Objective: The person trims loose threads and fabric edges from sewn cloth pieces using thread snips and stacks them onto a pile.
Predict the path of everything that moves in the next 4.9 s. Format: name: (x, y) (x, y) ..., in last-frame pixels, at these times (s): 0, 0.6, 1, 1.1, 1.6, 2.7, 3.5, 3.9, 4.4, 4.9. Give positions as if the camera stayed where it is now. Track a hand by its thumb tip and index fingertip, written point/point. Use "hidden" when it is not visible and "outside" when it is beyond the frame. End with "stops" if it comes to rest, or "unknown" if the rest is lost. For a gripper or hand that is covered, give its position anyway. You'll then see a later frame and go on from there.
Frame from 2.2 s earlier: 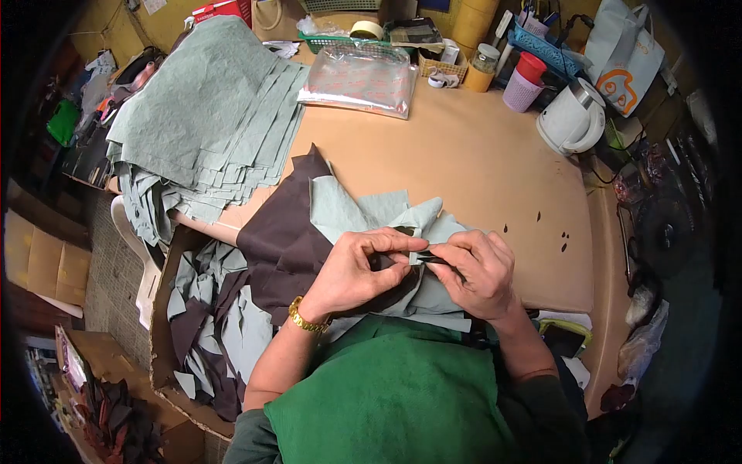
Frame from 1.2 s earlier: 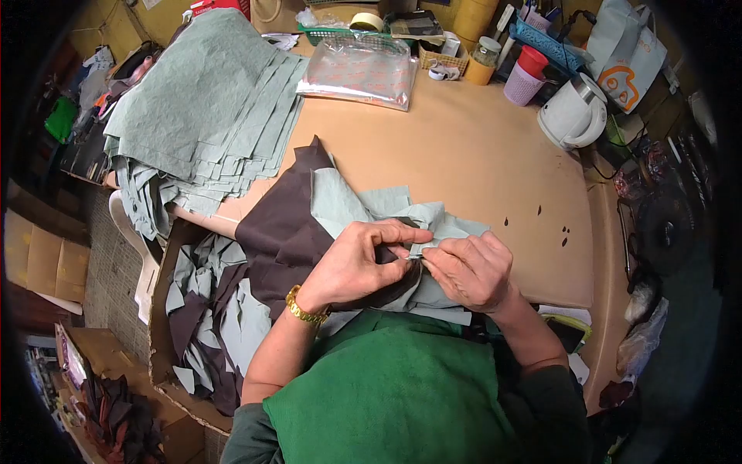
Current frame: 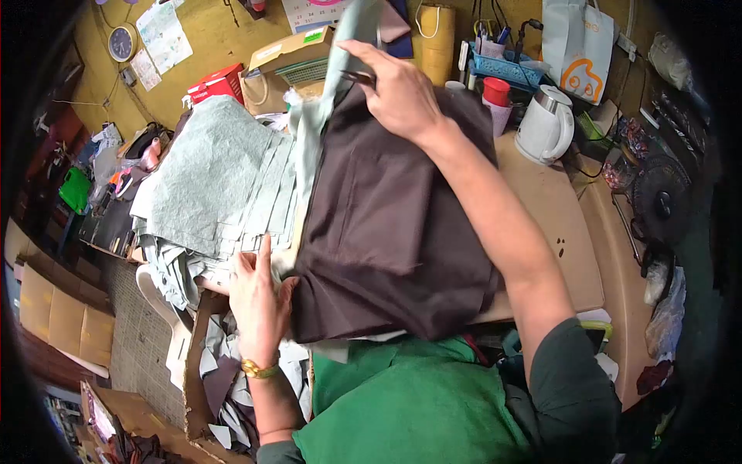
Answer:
pale green cloth piece with brown lining: (388, 215) (378, 238) (335, 243) (336, 242) (329, 236) (319, 241) (320, 246) (267, 190) (212, 115) (336, 203)
black thread snips: (362, 79) (493, 187) (472, 186) (464, 178) (465, 179) (435, 214) (443, 205) (549, 6) (470, 112) (403, 200)
left hand: (294, 280)/(267, 235) (397, 276)/(399, 257) (255, 289)/(250, 271) (389, 330)/(387, 289) (328, 285)/(344, 281) (361, 329)/(298, 293) (319, 320)/(313, 311) (91, 293)/(99, 276) (29, 181)/(35, 157) (412, 306)/(401, 276)
right hand: (367, 78)/(348, 46) (479, 187)/(478, 186) (460, 183)/(462, 182) (455, 177)/(460, 176) (449, 184)/(449, 188) (420, 233)/(426, 215) (431, 228)/(431, 212) (487, 27)/(477, 20) outside (472, 117)/(472, 118)

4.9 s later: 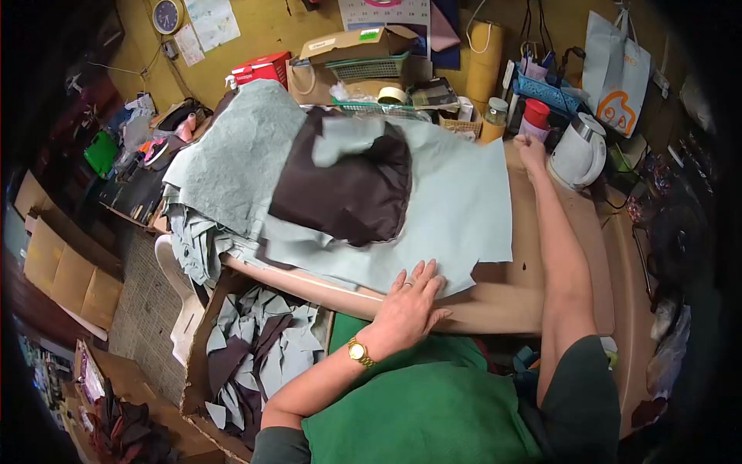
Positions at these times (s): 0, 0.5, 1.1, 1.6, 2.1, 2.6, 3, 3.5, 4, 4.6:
pale green cloth piece with brown lining: (388, 197) (400, 209) (408, 201) (405, 213) (414, 222) (408, 226) stops
black thread snips: (450, 204) (401, 248) (422, 234) (426, 256) (426, 287) (433, 279) (423, 293) (418, 301) (420, 292) (429, 276)
left hand: (442, 307)/(435, 277) (471, 326)/(454, 294) (384, 267)/(386, 256) (399, 303)/(392, 300) (403, 302)/(401, 280) (408, 299)/(406, 278) (409, 297)/(401, 268) (410, 297)/(398, 263) (408, 306)/(395, 278) (407, 303)/(398, 286)
right hand: (512, 135)/(512, 136) (397, 259)/(397, 242) (404, 234)/(412, 248) (414, 258)/(423, 256) (422, 294)/(411, 285) (420, 280)/(416, 273) (424, 289)/(416, 281) (420, 292)/(415, 284) (415, 291)/(413, 286) (417, 280)/(411, 281)

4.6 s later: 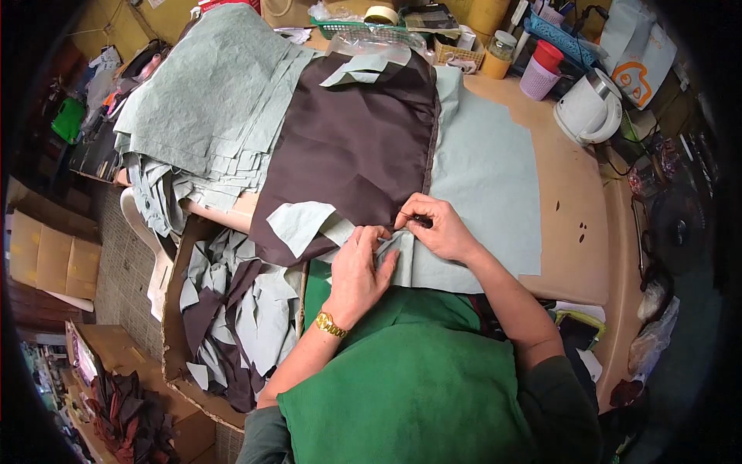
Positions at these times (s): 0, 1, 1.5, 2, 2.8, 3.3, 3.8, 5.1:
pale green cloth piece with brown lining: (403, 162) (401, 163) (396, 162) (394, 164) (395, 164) (396, 166) (400, 177) (408, 178)
black thread snips: (421, 220) (409, 237) (397, 246) (394, 255) (394, 260) (399, 255) (451, 226) (424, 273)
left hand: (394, 253)/(385, 232) (386, 239)/(381, 235) (378, 241)/(369, 234) (379, 252)/(365, 230) (383, 253)/(367, 233) (386, 254)/(373, 234) (387, 272)/(378, 239) (388, 255)/(381, 251)
right hand: (407, 225)/(399, 225) (403, 237)/(397, 226) (396, 240)/(394, 233) (393, 243)/(393, 238) (394, 247)/(391, 241) (401, 245)/(398, 239) (424, 226)/(428, 222) (409, 264)/(412, 260)

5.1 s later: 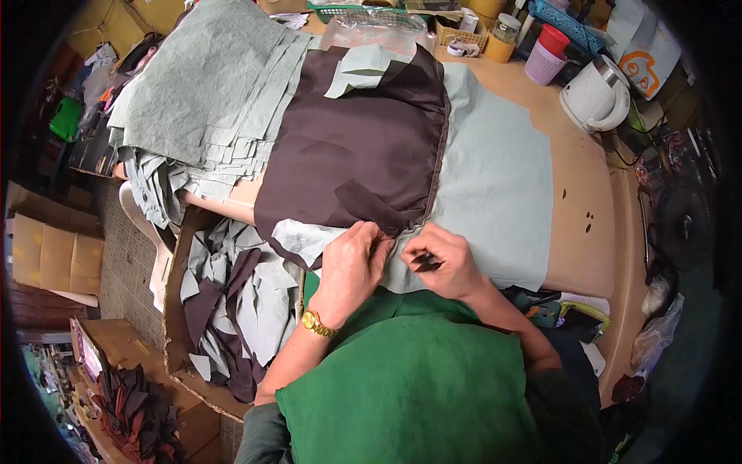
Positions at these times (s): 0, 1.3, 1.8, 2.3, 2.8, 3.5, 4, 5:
pale green cloth piece with brown lining: (408, 162) (409, 162) (404, 165) (402, 165) (404, 163) (406, 165) (413, 186) (419, 177)
black thread snips: (425, 262) (411, 228) (416, 260) (401, 261) (403, 260) (411, 266) (431, 207) (432, 273)
left hand: (388, 244)/(380, 239) (384, 262)/(375, 254) (385, 258)/(388, 221) (386, 258)/(382, 217) (390, 255)/(376, 222) (397, 254)/(376, 226) (409, 282)/(395, 258) (400, 271)/(390, 266)
right hand: (409, 253)/(412, 248) (396, 233)/(400, 225) (410, 245)/(405, 239) (408, 246)/(407, 240) (406, 242)/(402, 234) (409, 248)/(403, 239) (431, 189)/(426, 184) (428, 264)/(420, 255)

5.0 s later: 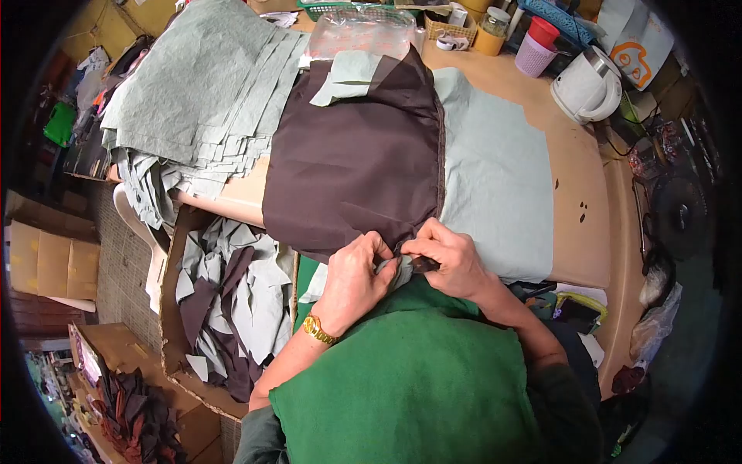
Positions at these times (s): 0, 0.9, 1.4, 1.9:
pale green cloth piece with brown lining: (408, 168) (394, 162) (402, 166) (402, 170)
black thread snips: (423, 264) (438, 182) (404, 229) (426, 235)
left hand: (392, 263)/(381, 258) (379, 251)/(363, 239) (389, 272)/(374, 266) (394, 272)/(395, 250)
right hand: (419, 255)/(411, 246) (416, 179)/(414, 176) (392, 234)/(399, 223) (406, 233)/(413, 234)

